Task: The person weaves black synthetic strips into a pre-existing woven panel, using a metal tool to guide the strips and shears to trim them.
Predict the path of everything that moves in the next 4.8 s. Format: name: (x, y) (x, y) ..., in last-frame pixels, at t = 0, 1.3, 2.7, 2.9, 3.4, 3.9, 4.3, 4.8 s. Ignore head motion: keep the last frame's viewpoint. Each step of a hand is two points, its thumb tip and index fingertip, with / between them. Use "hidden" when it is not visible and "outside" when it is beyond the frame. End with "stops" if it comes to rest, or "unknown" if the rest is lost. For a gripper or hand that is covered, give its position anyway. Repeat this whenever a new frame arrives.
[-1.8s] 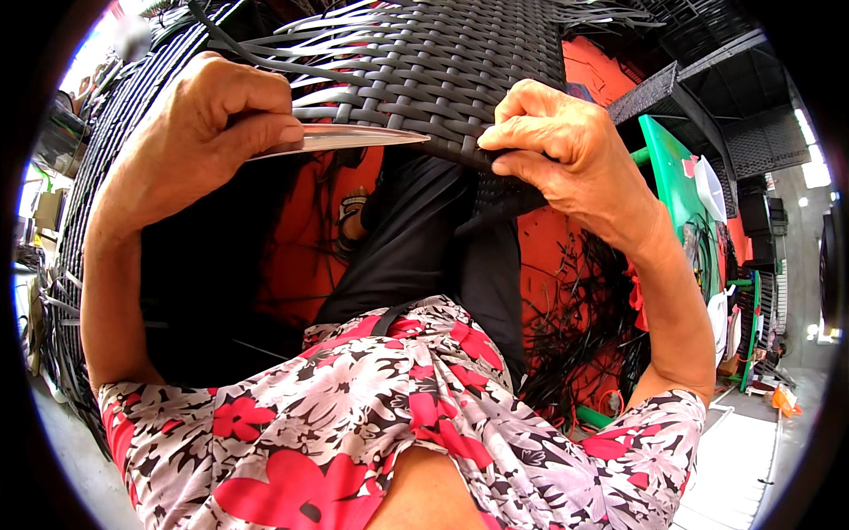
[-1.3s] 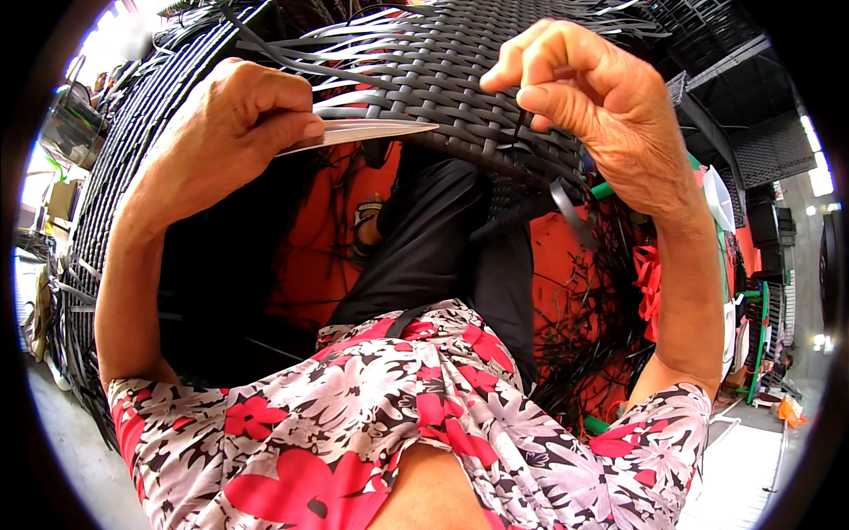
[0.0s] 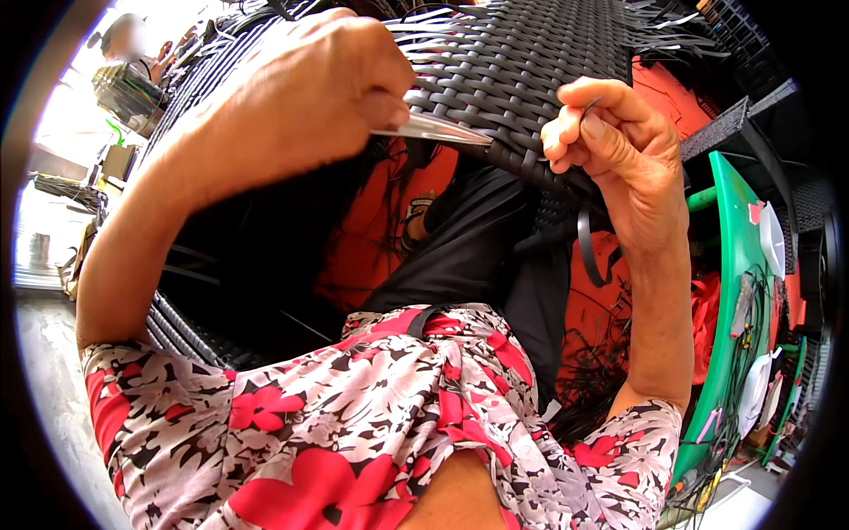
pointed metal weaving tool: (418, 127) (412, 160) (405, 116) (401, 137) (435, 86) (457, 112) (455, 114) (448, 106)
black synthetic strip: (585, 238) (594, 238) (594, 235) (596, 238) (604, 245) (616, 262) (621, 269) (634, 256)
left hand: (386, 108)/(363, 102) (376, 198)/(365, 192) (363, 89)/(332, 106) (353, 121)/(344, 138) (405, 61)/(375, 59) (432, 88)/(386, 87) (438, 96)/(388, 88) (425, 89)/(381, 84)
right hand: (589, 112)/(566, 100) (589, 121)/(578, 106) (570, 120)/(577, 121) (573, 121)/(580, 122) (581, 110)/(585, 112) (582, 153)/(584, 158) (584, 155)/(591, 159) (568, 142)/(563, 123)

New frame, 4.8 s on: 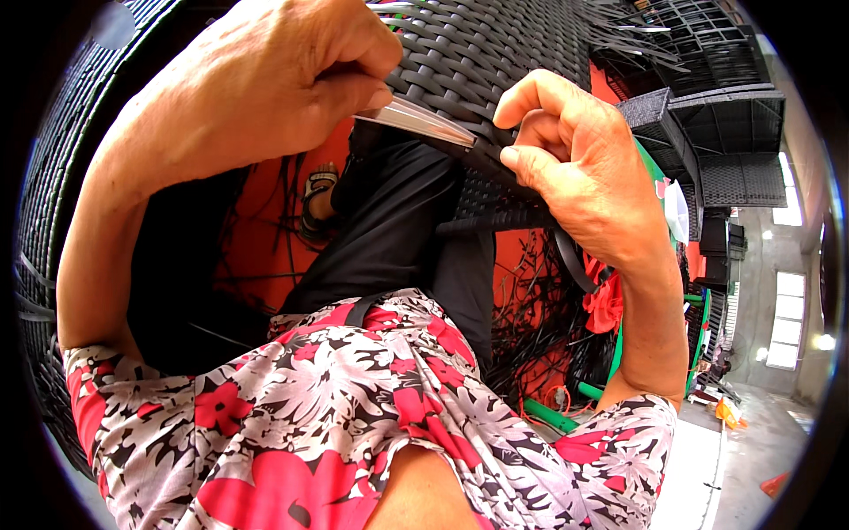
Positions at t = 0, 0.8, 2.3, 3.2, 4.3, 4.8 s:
pointed metal weaving tool: (409, 117) (400, 101) (296, 69) (291, 96) (265, 81) (337, 80)
black synthetic strip: (570, 258) (517, 139) (467, 135) (542, 218) (505, 192) (556, 225)
left hand: (385, 95)/(338, 85) (371, 74)/(306, 67) (220, 64)/(200, 60) (238, 70)/(179, 96) (241, 49)/(172, 78) (297, 65)/(259, 74)
right hand: (514, 153)/(512, 135) (511, 137)/(533, 135) (479, 141)/(473, 126) (599, 42)/(556, 35) (545, 76)/(507, 60) (530, 71)/(507, 53)

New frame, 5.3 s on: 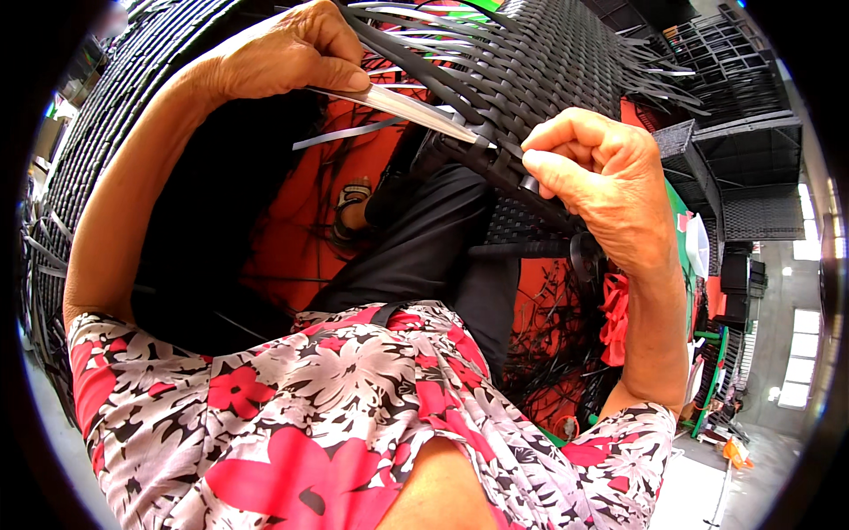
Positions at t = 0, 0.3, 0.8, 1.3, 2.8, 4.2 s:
pointed metal weaving tool: (398, 106) (395, 101) (379, 95) (364, 95) (342, 92) (405, 110)
black synthetic strip: (578, 249) (573, 254) (568, 255) (480, 154) (558, 251) (515, 163)
left hand: (366, 89)/(301, 86) (357, 81)/(329, 89) (349, 69)/(312, 77) (327, 72)/(283, 83) (284, 67)/(257, 62) (372, 81)/(317, 87)
right hand: (529, 159)/(528, 161) (535, 168)/(535, 172) (511, 163)/(517, 165) (495, 156)/(503, 152) (523, 135)/(522, 129) (526, 153)/(519, 140)

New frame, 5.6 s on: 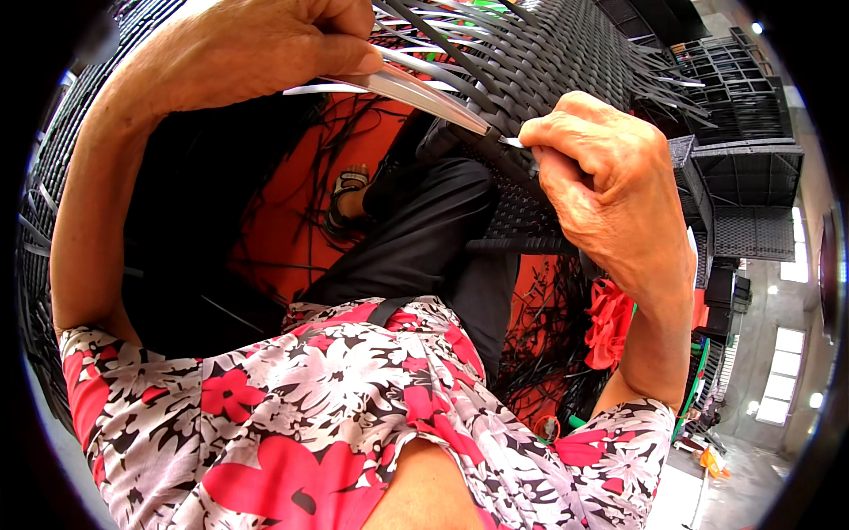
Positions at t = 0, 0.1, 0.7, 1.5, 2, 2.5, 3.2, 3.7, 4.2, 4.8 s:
pointed metal weaving tool: (405, 89) (405, 85) (379, 89) (396, 88) (416, 83) (394, 73) (355, 40) (411, 19) (477, 4) (448, 37)
black woven rattan panel: (550, 64) (550, 64) (550, 64) (550, 64) (550, 64) (550, 64) (550, 64) (562, 53) (588, 107) (547, 103)
black synthetic strip: (520, 144) (519, 139) (479, 131) (502, 152) (524, 150) (517, 137) hidden hidden (611, 238) (575, 228)
left hand: (372, 63)/(320, 72) (374, 64)/(322, 70) (347, 69)/(312, 75) (359, 64)/(305, 76) (370, 59)/(337, 66) (351, 47)/(315, 62) (302, 18)/(247, 42) outside (505, 81)/(496, 61) (431, 81)/(393, 90)
right hand: (556, 148)/(537, 135) (554, 144)/(538, 130) (501, 147)/(494, 134) (513, 158)/(521, 155) (521, 157)/(542, 156) (513, 140)/(530, 143) (506, 152)/(501, 140) (508, 151)/(504, 141) unknown

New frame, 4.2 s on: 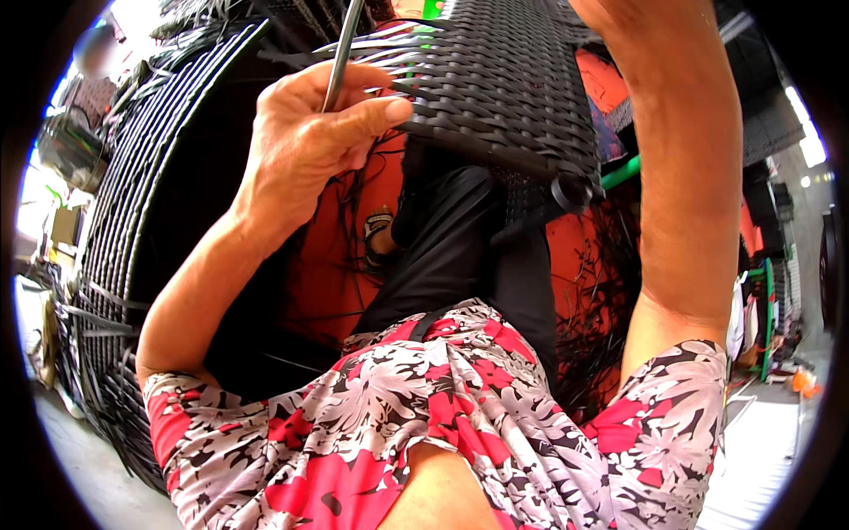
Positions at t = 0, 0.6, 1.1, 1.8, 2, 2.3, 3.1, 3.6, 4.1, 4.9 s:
pointed metal weaving tool: (342, 56) (349, 87) (352, 82) (343, 87) (341, 84) (330, 74) (234, 60) (150, 67) (277, 150) (249, 159)
black woven rattan panel: (497, 79) (480, 95) (478, 93) (474, 92) (470, 97) (465, 97) (491, 118) (489, 90) (466, 82) (424, 93)
black synthetic strip: (570, 192) (533, 198) (553, 165) (563, 174) (571, 161) (575, 160) (262, 84) (248, 101) (220, 124) (189, 154)
left hand: (395, 102)/(390, 87) (352, 130)/(329, 149) (354, 135)/(315, 154) (349, 135)/(310, 159) (344, 135)/(307, 162) (329, 131)/(290, 153) (225, 82)/(214, 103) (194, 66)/(220, 77) (313, 131)/(329, 155) (287, 140)/(291, 157)

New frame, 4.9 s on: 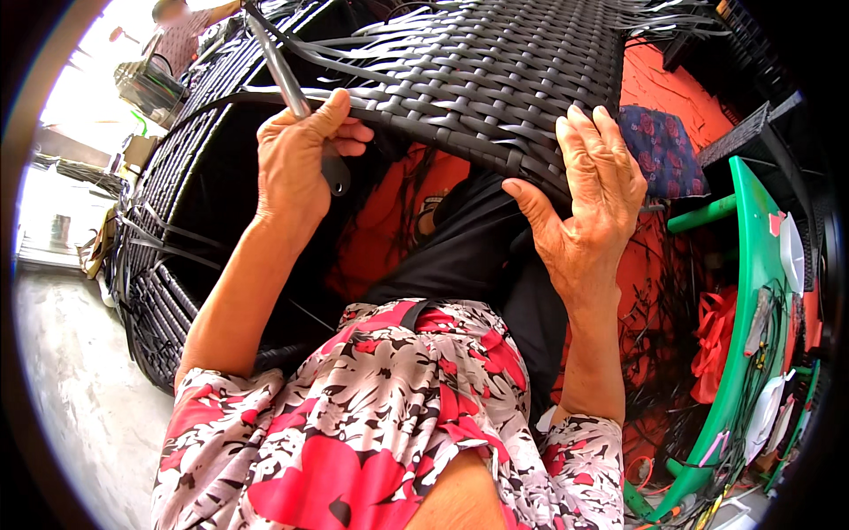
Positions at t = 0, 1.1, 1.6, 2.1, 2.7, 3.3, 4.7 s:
pointed metal weaving tool: (299, 106) (286, 111) (327, 126) (360, 105) (403, 104) (400, 92) (386, 84)
black woven rattan panel: (511, 77) (491, 77) (496, 70) (521, 88) (577, 59) (588, 91) (564, 70)
black synthetic strip: (228, 98) (209, 99) (293, 80) (293, 80) (293, 80) (293, 80) (428, 114)
left hand: (345, 92)/(347, 110) (325, 79)/(321, 89) (357, 81)/(360, 98) (392, 64)/(404, 99) (438, 68)/(442, 100) (459, 81)/(455, 96) (416, 106)/(402, 114)
right hand: (506, 181)/(558, 126) (497, 181)/(536, 135) (515, 114)/(532, 46) outside (449, 15)/outside (550, 65)/(568, 22) (585, 205)/(607, 172)

